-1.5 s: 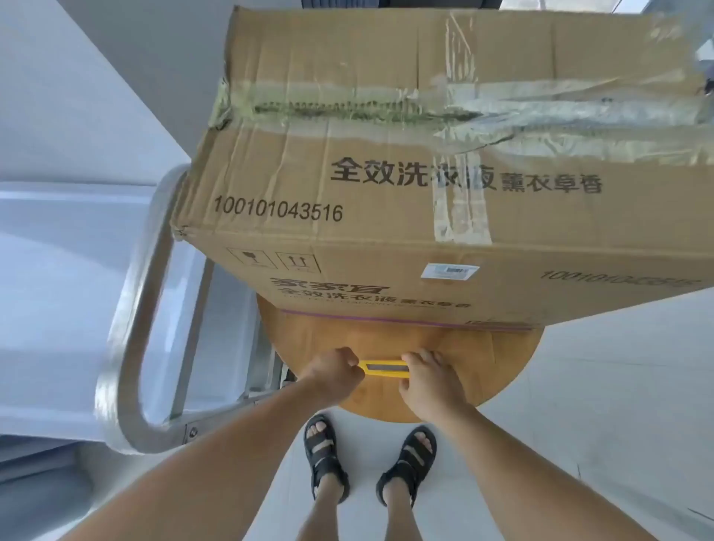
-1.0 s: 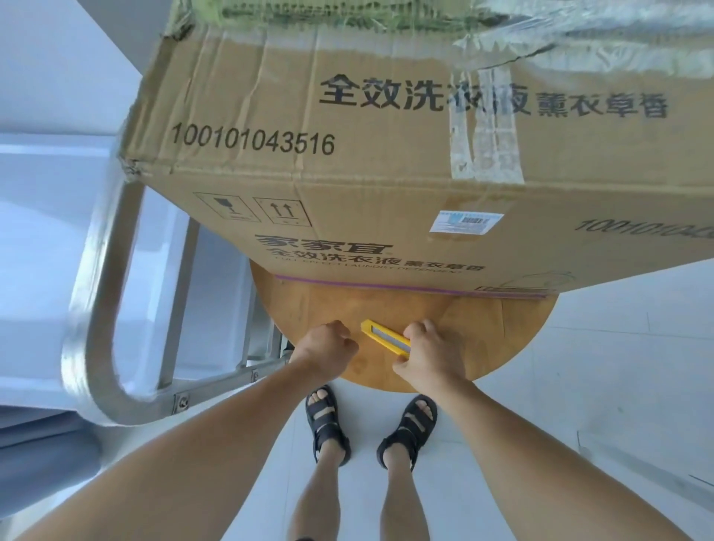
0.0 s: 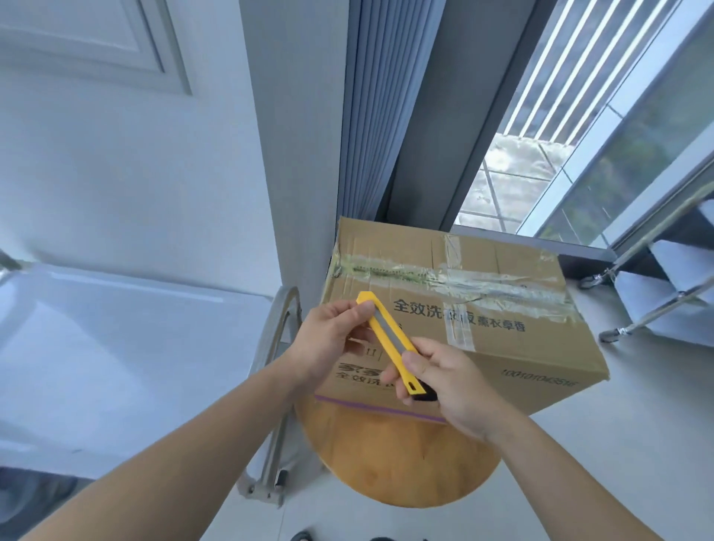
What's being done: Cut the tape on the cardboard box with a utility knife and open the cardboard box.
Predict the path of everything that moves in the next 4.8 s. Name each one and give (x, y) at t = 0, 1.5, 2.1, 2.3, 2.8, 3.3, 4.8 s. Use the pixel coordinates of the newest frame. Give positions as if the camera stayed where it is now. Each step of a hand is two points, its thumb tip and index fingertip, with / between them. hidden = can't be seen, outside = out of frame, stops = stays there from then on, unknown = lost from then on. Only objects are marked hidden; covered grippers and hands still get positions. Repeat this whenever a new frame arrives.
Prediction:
yellow utility knife: (396, 346) (449, 251) (369, 276) (361, 279) (348, 272) (345, 271) (342, 285)
left hand: (370, 304)/(378, 322) (424, 208)/(441, 213) (324, 229)/(321, 239) (346, 236)/(332, 225) (349, 238)/(342, 229) stops
right hand: (403, 354)/(386, 351) (458, 254)/(433, 254) (359, 254)/(360, 234) (351, 257)/(349, 240) (343, 259)/(345, 271) (342, 260)/(344, 272) (343, 279)/(342, 287)

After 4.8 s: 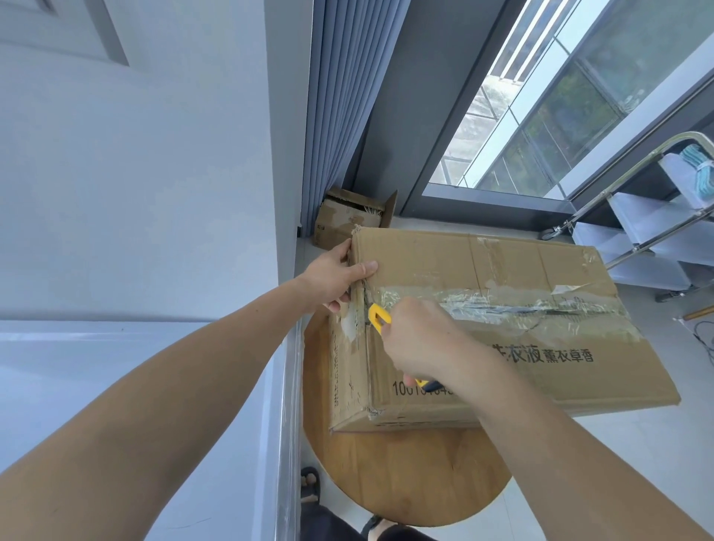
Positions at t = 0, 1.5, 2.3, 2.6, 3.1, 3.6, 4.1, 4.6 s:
yellow utility knife: (397, 344) (459, 299) (462, 290) (460, 291) (433, 294) (418, 294) (422, 298) (433, 296)
left hand: (376, 263)/(354, 239) (385, 303)/(361, 315) (389, 302)/(392, 323) (386, 309)/(384, 323) (380, 321)/(371, 322) (371, 321)/(372, 320) stops
right hand: (397, 334)/(398, 346) (455, 295)/(456, 309) (456, 291)/(447, 299) (455, 295)/(449, 302) (430, 299)/(421, 307) (417, 295)/(413, 301) (425, 296)/(426, 305) (435, 298)/(426, 299)

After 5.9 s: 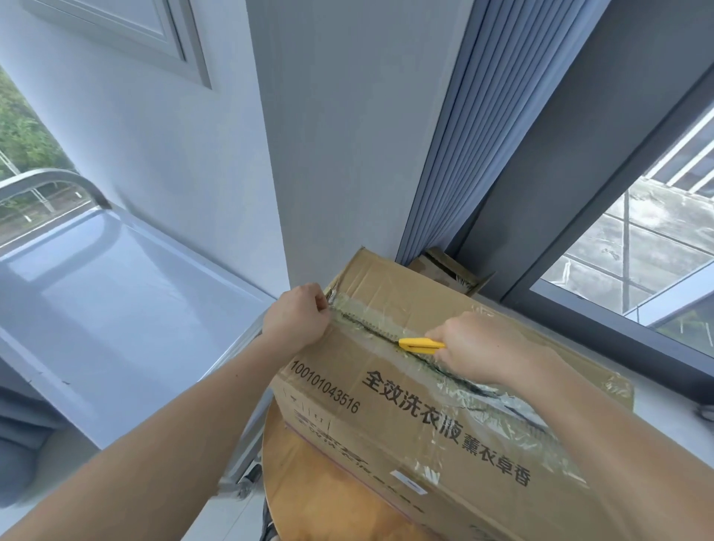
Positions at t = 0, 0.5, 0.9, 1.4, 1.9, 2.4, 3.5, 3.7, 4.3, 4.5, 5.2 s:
yellow utility knife: (432, 347) (444, 354) (468, 374) (493, 390) (513, 399) (545, 413) (572, 434) (577, 434) (600, 439) (579, 417) (594, 443)
left hand: (320, 306)/(323, 307) (403, 356)/(404, 339) (402, 359)/(385, 361) (436, 364)/(434, 359) (443, 379)/(444, 369) (484, 401)/(476, 386) (487, 408)/(481, 391) (492, 411)/(486, 396) (514, 428)/(497, 400) (508, 424)/(494, 399) (520, 429)/(507, 405)
right hand: (440, 350)/(442, 362) (451, 357)/(449, 366) (481, 378)/(482, 391) (499, 395)/(506, 405) (529, 402)/(530, 414) (560, 415)/(572, 430) (586, 432)/(589, 440) (591, 435)/(595, 443) (601, 440)/(614, 453) (581, 419)/(598, 433) (609, 442)/(614, 455)

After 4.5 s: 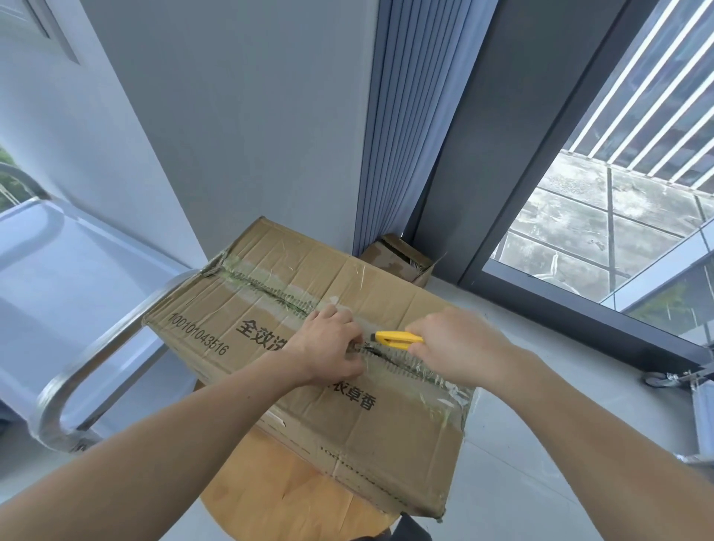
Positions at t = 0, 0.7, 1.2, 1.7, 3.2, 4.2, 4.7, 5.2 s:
yellow utility knife: (409, 340) (430, 365) (435, 370) (458, 372) (456, 371) (477, 370) (472, 373) (462, 376)
left hand: (363, 357)/(361, 339) (372, 359)/(374, 344) (394, 372)/(383, 352) (402, 370)/(388, 354) (413, 374)/(388, 364) stops
right hand: (410, 342)/(424, 353) (440, 363)/(447, 374) (451, 368)/(452, 379) (468, 372)/(472, 381) (454, 378)/(473, 384) (472, 376)/(485, 383) (479, 378)/(487, 389) (459, 381)/(478, 391)

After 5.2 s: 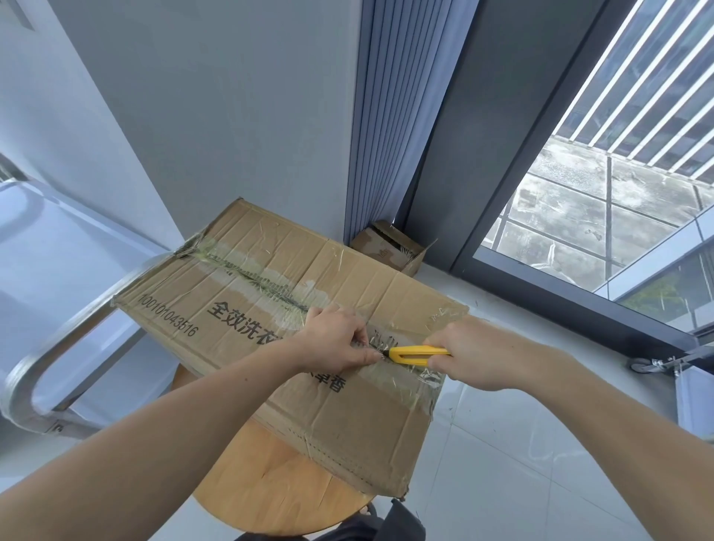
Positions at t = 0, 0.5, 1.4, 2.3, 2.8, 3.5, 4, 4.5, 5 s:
yellow utility knife: (431, 356) (433, 343) (462, 368) (522, 385) (492, 415) (466, 407) (457, 412) (462, 414) (463, 427)
left hand: (383, 351)/(363, 345) (383, 350)/(363, 342) (400, 371)/(384, 350) (420, 379)/(406, 356) (445, 345)/(454, 316) (464, 358)/(467, 297) (462, 350)/(469, 297) (434, 374)/(421, 361) (430, 384)/(410, 381)
right hand: (427, 361)/(446, 371) (431, 346)/(444, 358) (465, 367)/(479, 376) (524, 387)/(528, 399) (490, 408)/(487, 430) (465, 406)/(461, 431) (462, 417)/(459, 439) (465, 416)/(465, 443) (468, 430)/(469, 460)

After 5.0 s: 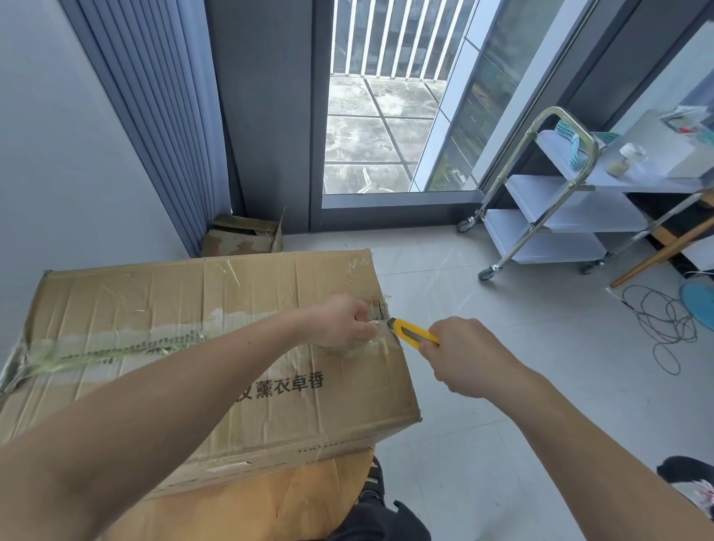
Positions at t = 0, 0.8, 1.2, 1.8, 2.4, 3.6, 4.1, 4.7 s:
yellow utility knife: (424, 339) (450, 337) (393, 352) (379, 450) outside (233, 530) outside outside
left hand: (380, 327)/(362, 336) (362, 318)/(360, 319) (284, 314)/(285, 311) (213, 358)/(213, 339) (151, 382)/(147, 344) outside/(208, 512) outside/(209, 520) (162, 387)/(168, 344)
right hand: (428, 339)/(442, 358) (448, 337)/(449, 354) (401, 349)/(400, 369) (391, 440)/(357, 424) outside/(266, 518) outside/(253, 521) (234, 531)/(229, 525) (234, 388)/(246, 344)

